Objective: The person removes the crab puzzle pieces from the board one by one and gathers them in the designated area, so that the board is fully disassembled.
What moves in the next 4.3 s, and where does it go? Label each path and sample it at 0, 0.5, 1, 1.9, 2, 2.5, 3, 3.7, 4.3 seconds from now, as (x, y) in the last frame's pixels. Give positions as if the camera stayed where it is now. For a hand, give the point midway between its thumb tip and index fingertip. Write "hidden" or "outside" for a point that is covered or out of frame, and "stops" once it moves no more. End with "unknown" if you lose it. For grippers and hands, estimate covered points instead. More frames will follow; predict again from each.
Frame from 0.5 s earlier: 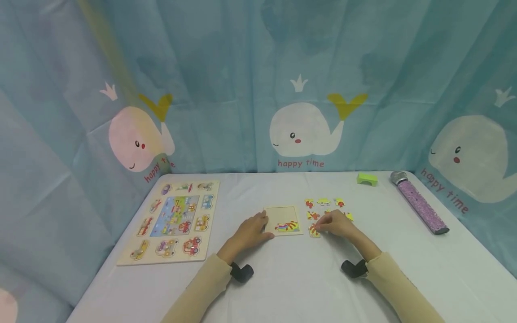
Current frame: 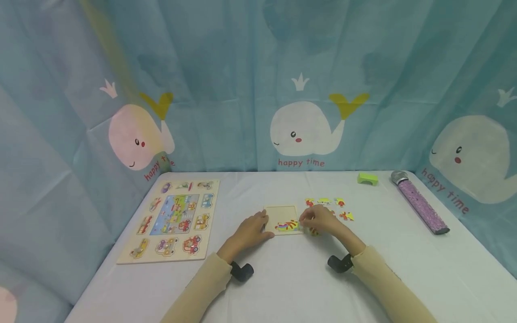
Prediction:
crab puzzle piece with purple and red markings: (281, 226) (281, 227) (281, 226) (279, 227) (280, 227) (283, 224) (309, 217) (335, 232) (332, 231)
right hand: (297, 225) (276, 227) (277, 229) (277, 228) (277, 227) (279, 224) (307, 216) (332, 229) (320, 225)

